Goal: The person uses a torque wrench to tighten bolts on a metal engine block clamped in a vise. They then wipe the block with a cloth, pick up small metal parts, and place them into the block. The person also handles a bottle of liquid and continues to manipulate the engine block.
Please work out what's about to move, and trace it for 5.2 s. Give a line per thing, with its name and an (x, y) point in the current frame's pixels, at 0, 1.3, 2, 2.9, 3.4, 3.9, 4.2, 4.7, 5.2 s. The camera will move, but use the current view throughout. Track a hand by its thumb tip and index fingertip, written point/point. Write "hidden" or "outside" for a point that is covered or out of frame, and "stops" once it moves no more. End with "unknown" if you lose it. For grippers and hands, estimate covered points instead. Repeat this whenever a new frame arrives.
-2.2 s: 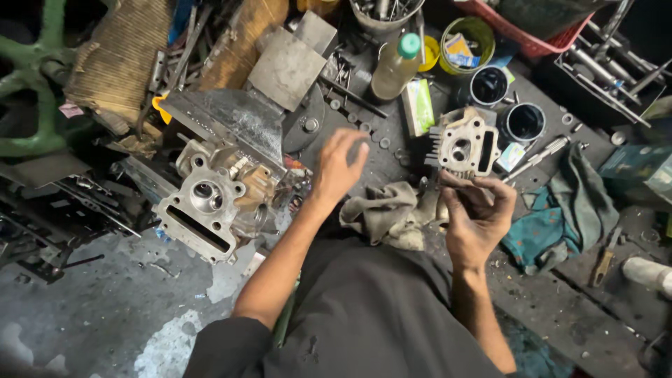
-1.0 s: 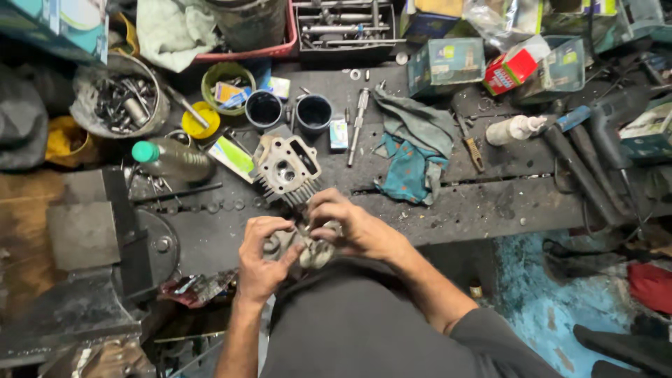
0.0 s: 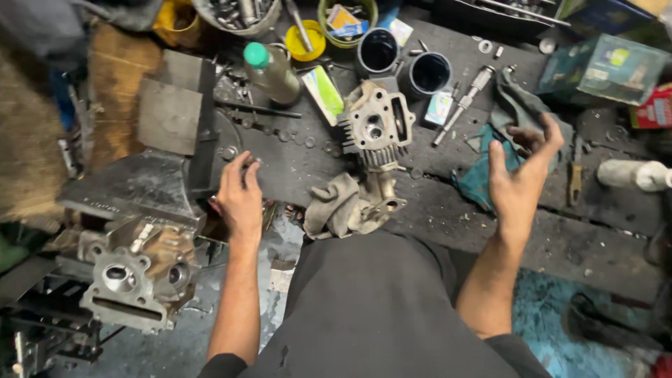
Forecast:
beige cloth rag: (342, 207) (375, 204) (361, 209) (361, 209) (361, 209) (363, 210) (344, 163) (292, 175) (292, 175)
finned cylinder head with intake pipe: (376, 124) (374, 121) (399, 117) (380, 102) stops
steel engine valve: hidden hidden (358, 169) (365, 180) (348, 215) (396, 190) (400, 204) (315, 250) (243, 290)
left hand: (253, 165)/(246, 155) (374, 203)/(374, 187) (344, 169)/(337, 145) (341, 185)/(342, 177) (319, 227)/(318, 215) (351, 226)/(351, 195) (356, 200)/(352, 168) (305, 258)/(299, 247) (245, 291)/(236, 282)
right hand: (492, 145)/(539, 120) (435, 136)/(470, 109) (461, 151)/(509, 127) (438, 168)/(457, 150) (371, 210)/(391, 181) (411, 198)/(418, 193) (403, 217)/(411, 202) (321, 242)/(332, 228) (247, 295)/(227, 282)

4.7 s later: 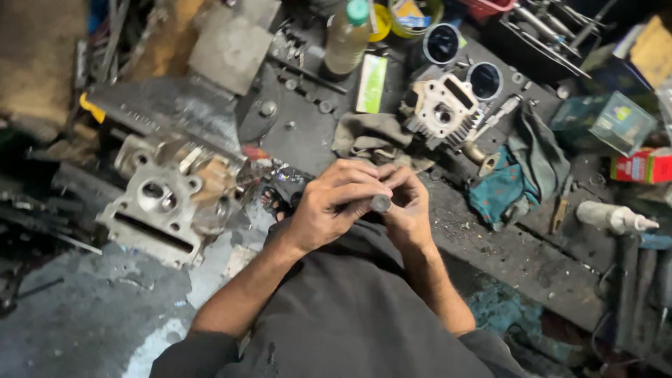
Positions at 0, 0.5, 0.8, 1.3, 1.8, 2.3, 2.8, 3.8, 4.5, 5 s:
steel engine valve: (380, 203) (307, 222) (245, 220) (130, 183) (132, 197) (136, 191) (141, 194) (144, 196) (134, 191) (209, 127)
left hand: (380, 204)/(385, 189) (303, 226)/(299, 213) (285, 243)/(290, 232) (263, 274)/(268, 257) (259, 268)/(264, 252) (238, 242)/(244, 223) (190, 235)/(197, 204) (189, 240)/(195, 218) (202, 227)/(203, 199) (188, 230)/(191, 204)
right hand: (379, 200)/(389, 191) (305, 230)/(299, 208) (252, 205)/(270, 189) (128, 172)/(124, 160) (145, 185)/(117, 185) (200, 185)/(134, 190) (204, 168)/(152, 157) (153, 204)/(111, 204) (111, 185)/(51, 177) (140, 223)/(126, 208)

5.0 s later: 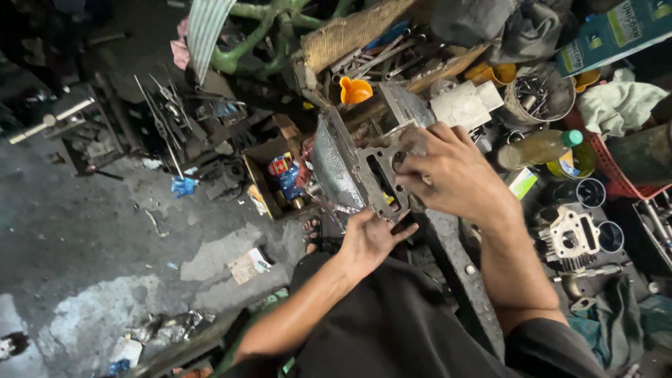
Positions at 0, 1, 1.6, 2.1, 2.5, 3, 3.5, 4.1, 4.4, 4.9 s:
steel engine valve: (475, 165) (568, 163) (511, 214) (466, 254) (489, 224) (416, 163) (419, 162) (434, 163) hidden hidden
left hand: (375, 212)/(388, 197) (411, 222)/(411, 214) (471, 209)/(474, 202) (449, 265)/(485, 268) (434, 277)/(465, 281) (396, 269)/(406, 261) (404, 272)/(411, 264) (425, 237)/(428, 201) (431, 223)/(444, 172) (429, 221)/(440, 179)
right hand: (402, 186)/(405, 172) (564, 174)/(577, 174) (514, 183)/(524, 177) (476, 261)/(479, 258) (486, 236)/(508, 215) (422, 168)/(428, 144) (441, 172)/(422, 152) (453, 212)/(456, 188) (445, 224)/(437, 208) (453, 217)/(437, 205)

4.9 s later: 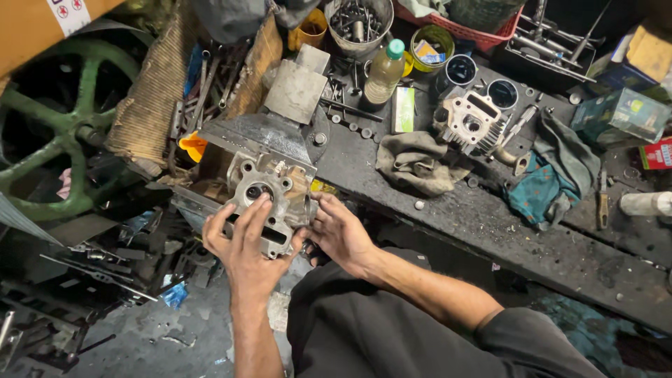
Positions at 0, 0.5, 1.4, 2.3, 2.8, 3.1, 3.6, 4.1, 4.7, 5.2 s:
plastic bottle with green cap: (383, 76) (383, 76) (383, 76) (383, 76) (383, 76) (383, 76) (383, 76) (383, 76) (333, 104) (332, 85)
thin black rubber hose: (352, 109) (344, 108) (315, 192) hidden hidden hidden hidden hidden hidden hidden
left hand: (300, 230)/(264, 203) (297, 231)/(262, 202) (296, 234)/(235, 199) (286, 251)/(274, 197) (282, 249)/(269, 222) (278, 251)/(268, 233) (282, 252)/(270, 235) (344, 267)/(338, 241) (321, 208)/(313, 198) (326, 211)/(322, 199)
right hand: (324, 203)/(309, 199) (375, 126)/(374, 118) (309, 207)/(301, 204) (299, 211)/(293, 206) (309, 209)/(300, 204) (313, 211)/(301, 202) (311, 207)/(296, 198) (365, 116)/(395, 87) (317, 138)/(312, 148) (305, 117)/(301, 128)

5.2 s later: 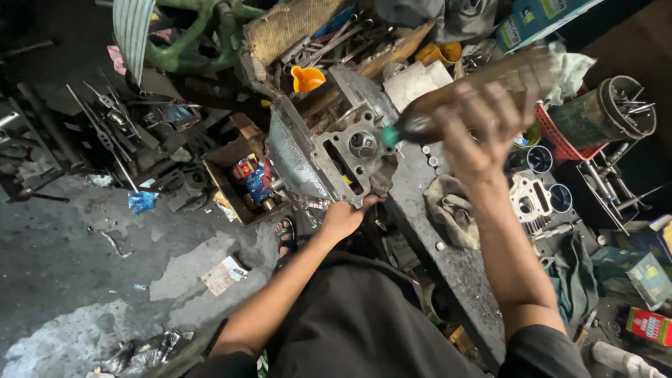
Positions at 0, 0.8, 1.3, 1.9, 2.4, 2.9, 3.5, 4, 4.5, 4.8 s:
plastic bottle with green cap: (472, 100) (502, 98) (495, 108) (484, 122) stops
steel engine valve: (364, 146) (364, 146) (364, 146) (364, 146) (364, 146) (362, 143) (363, 137) (362, 141) (366, 132) (369, 126)
left hand: (375, 200)/(376, 189) (384, 198)/(376, 185) (379, 196)/(373, 185) (377, 201)/(373, 190) (368, 181)/(380, 177) (368, 189)/(377, 187) (366, 203)/(373, 198) (368, 192)/(373, 184) unknown
right hand: (435, 108)/(441, 109) (470, 97)/(491, 93) (472, 115)/(512, 88) (467, 154)/(490, 142) (380, 181)/(379, 166) (376, 175)/(375, 164) (380, 162)/(403, 149) (368, 190)/(379, 177) (378, 176)/(390, 165) (381, 174)/(407, 162)

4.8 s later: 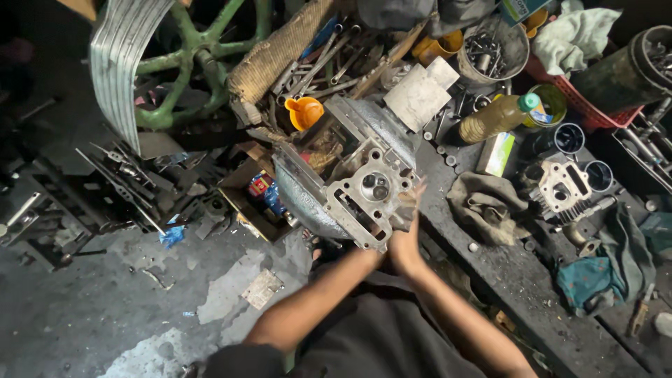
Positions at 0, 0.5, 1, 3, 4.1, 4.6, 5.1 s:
right hand: (397, 202)/(421, 180) (393, 216)/(398, 195) (388, 209)/(394, 190) (399, 212)/(415, 188) (414, 179)/(436, 161) (427, 171)/(441, 153) (400, 229)/(394, 202)

